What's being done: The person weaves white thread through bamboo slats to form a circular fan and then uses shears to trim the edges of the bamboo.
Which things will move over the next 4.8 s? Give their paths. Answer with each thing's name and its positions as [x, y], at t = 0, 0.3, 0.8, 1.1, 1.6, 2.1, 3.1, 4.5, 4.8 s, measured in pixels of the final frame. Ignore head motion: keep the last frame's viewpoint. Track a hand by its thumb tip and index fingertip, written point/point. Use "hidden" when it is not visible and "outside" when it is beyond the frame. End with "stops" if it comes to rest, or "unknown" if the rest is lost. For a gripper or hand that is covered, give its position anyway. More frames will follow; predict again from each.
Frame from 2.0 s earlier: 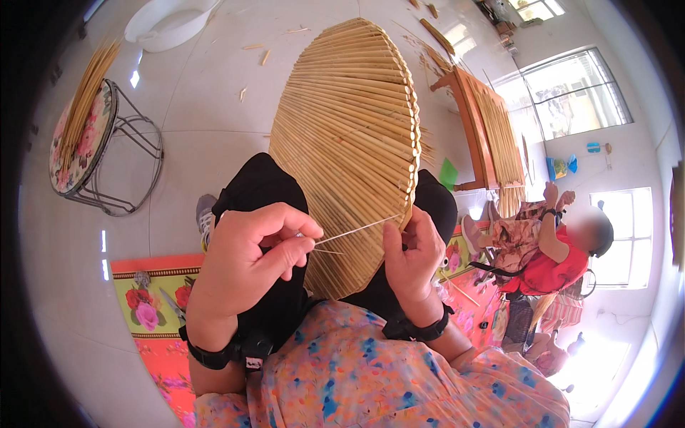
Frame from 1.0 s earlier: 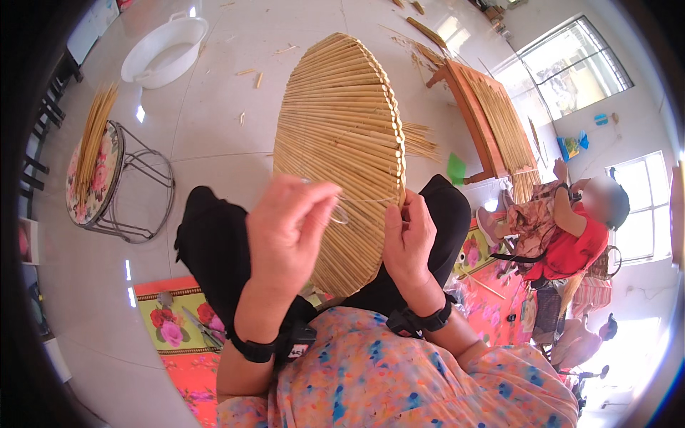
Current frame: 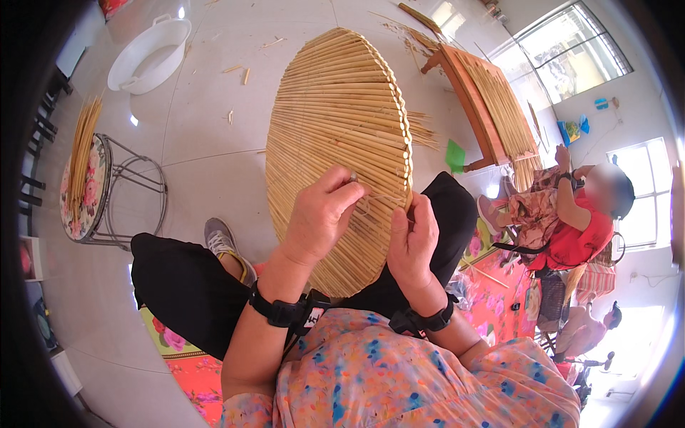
white thread with needle: [377, 197] [381, 198] [379, 200] [370, 201] [373, 203] [361, 203] [372, 210] [368, 226] [369, 225]
left hand: [358, 196]/[366, 188] [359, 196]/[370, 189] [360, 199]/[368, 188] [349, 192]/[358, 185] [358, 193]/[361, 189] [327, 192]/[334, 176] [355, 206]/[358, 200] [346, 233]/[350, 224] [350, 228]/[353, 222]
right hand: [392, 209]/[399, 197] [389, 211]/[396, 198] [383, 214]/[393, 199] [381, 217]/[393, 200] [375, 222]/[393, 201] [377, 220]/[391, 202] [372, 222]/[387, 202] [367, 227]/[386, 206] [364, 228]/[383, 208]

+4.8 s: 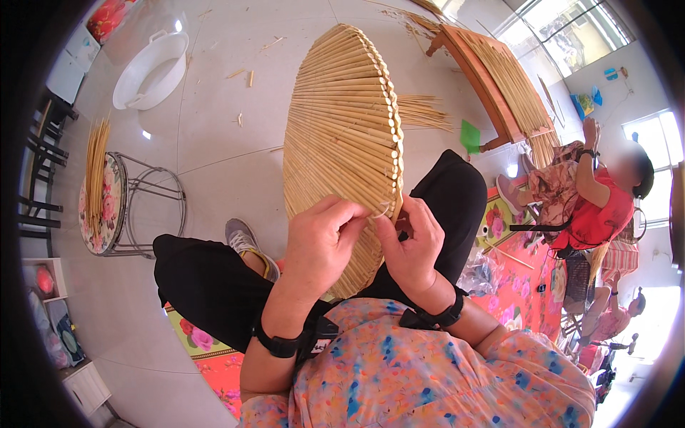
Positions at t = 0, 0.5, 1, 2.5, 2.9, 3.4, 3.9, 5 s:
round woven bamboo fan: [344, 153] [343, 152] [341, 152] [345, 155] [344, 154] [336, 149] [327, 151] [344, 152]
white thread with needle: [378, 213] [381, 207] [379, 210] [363, 199] [369, 213] [379, 228] [335, 184] [376, 193]
left hand: [360, 218]/[362, 211] [366, 210]/[372, 197] [361, 205]/[364, 197] [338, 198]/[338, 201] [339, 206]/[340, 206] [351, 216]/[348, 217] [300, 164]/[303, 162] [356, 189]/[362, 184]
right hand: [374, 217]/[392, 195] [374, 219]/[390, 196] [372, 220]/[389, 198] [376, 219]/[393, 195] [373, 218]/[391, 197] [368, 215]/[384, 194] [377, 212]/[389, 189] [394, 208]/[406, 186]

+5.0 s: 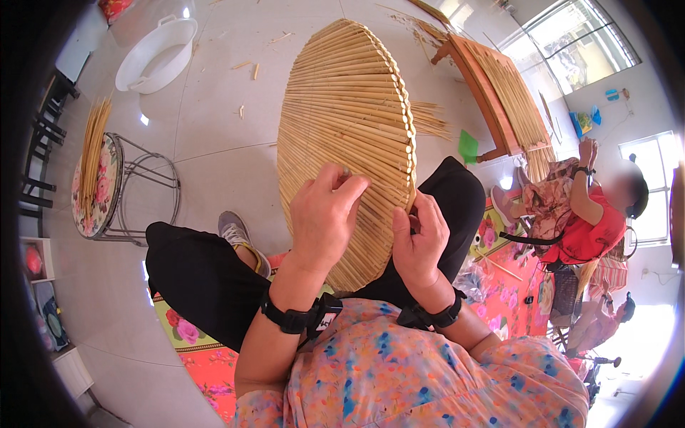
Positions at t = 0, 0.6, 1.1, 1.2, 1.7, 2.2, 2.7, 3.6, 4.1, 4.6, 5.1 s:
white thread with needle: [377, 193] [384, 191] [398, 207] [395, 208] [379, 216] [378, 204] [377, 204] [380, 204] [368, 216] [354, 221] [344, 212]
left hand: [357, 188]/[363, 182] [364, 187]/[369, 182] [390, 211]/[388, 197] [392, 220]/[396, 203] [351, 233]/[356, 218] [356, 211]/[357, 205] [356, 212]/[355, 207] [370, 207]/[376, 184] [349, 226]/[351, 220] [309, 219]/[309, 209] [286, 217]/[289, 211]
right hand: [393, 209]/[407, 188] [389, 210]/[403, 187] [382, 213]/[396, 189] [384, 214]/[397, 190] [376, 216]/[393, 193] stops

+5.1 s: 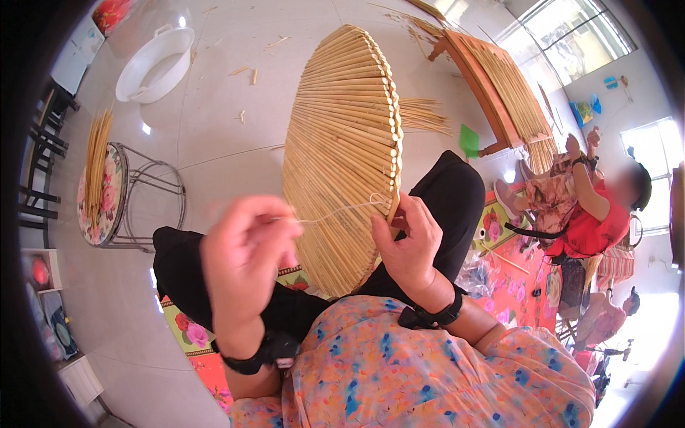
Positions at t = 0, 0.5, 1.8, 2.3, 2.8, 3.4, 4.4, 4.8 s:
round woven bamboo fan: [342, 154] [339, 153] [329, 147] [321, 147] [322, 149] [328, 151] stops
white thread with needle: [340, 211] [366, 202] [376, 200] [352, 195] [365, 203] [373, 213] stops
left hand: [285, 218]/[287, 212] [354, 206]/[352, 204] [366, 156]/[367, 164] [325, 178]/[329, 174] [357, 210]/[353, 189] [364, 213]/[356, 214] [351, 225]/[348, 222] [356, 223]/[355, 220]
right hand: [373, 216]/[390, 192] [370, 217]/[386, 194] [360, 224]/[376, 199] [369, 224]/[378, 198] [372, 223]/[383, 197] [374, 223]/[387, 197] [385, 215]/[397, 190] [384, 218]/[395, 193]

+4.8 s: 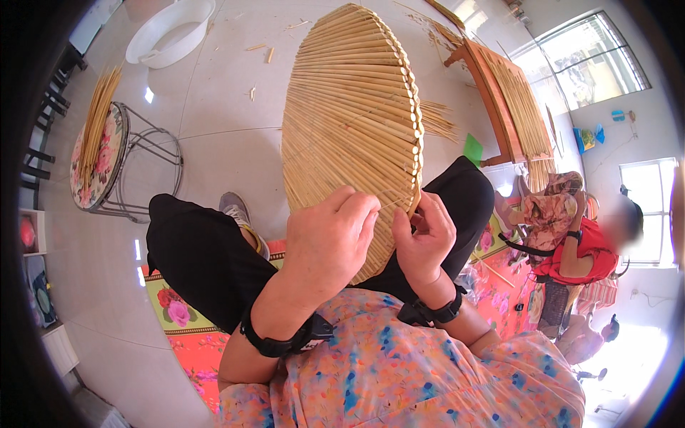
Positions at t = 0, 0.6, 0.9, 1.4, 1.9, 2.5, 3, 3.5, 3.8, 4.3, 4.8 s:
round woven bamboo fan: [352, 138] [351, 137] [351, 137] [340, 133] [307, 130] [305, 148] [309, 154] [306, 151] [304, 151] [309, 150] [317, 144]
white thread with needle: [389, 208] [388, 208] [387, 207] [376, 202] [322, 229] [275, 248] [271, 251] [270, 251] [274, 249] [282, 238] [302, 228]
left hand: [371, 211]/[371, 207] [368, 215]/[368, 212] [368, 215]/[368, 210] [357, 218]/[357, 214] [304, 241]/[303, 237] [258, 261]/[265, 247] [256, 258]/[262, 243] [256, 247]/[262, 236] [261, 242]/[267, 233] [271, 233]/[271, 228] [292, 222]/[292, 220]
right hand: [394, 211]/[409, 187] [394, 212]/[409, 188] [393, 214]/[408, 190] [383, 216]/[393, 191] [336, 233]/[352, 202] [307, 244]/[323, 216] [309, 248]/[326, 214] [303, 249]/[318, 208] [303, 249]/[317, 209] [304, 242]/[319, 205] [313, 237]/[329, 197]

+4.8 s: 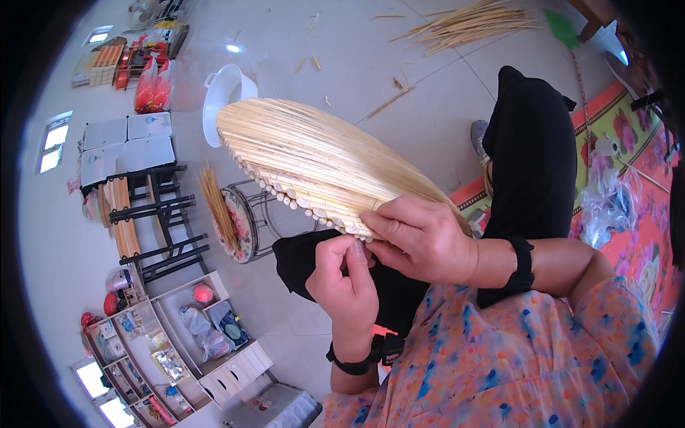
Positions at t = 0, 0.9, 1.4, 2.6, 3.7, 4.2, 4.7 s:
round woven bamboo fan: [337, 173] [340, 140] [330, 151] [381, 121] [430, 131] [415, 141] [414, 142]
white thread with needle: [364, 242] hidden hidden [373, 171] [467, 165] [449, 172] [356, 177]
left hand: [353, 241]/[352, 240] [321, 224]/[292, 207] [335, 172]/[310, 163] [359, 179]/[360, 169] [466, 168]/[465, 165] [437, 172]/[439, 178] [277, 219]/[286, 211]
right hand: [376, 247]/[365, 215] [379, 228]/[369, 193] [370, 239]/[359, 217] [395, 159]/[399, 167] [476, 112]/[487, 132] [449, 123]/[472, 140] [449, 102]/[478, 119]

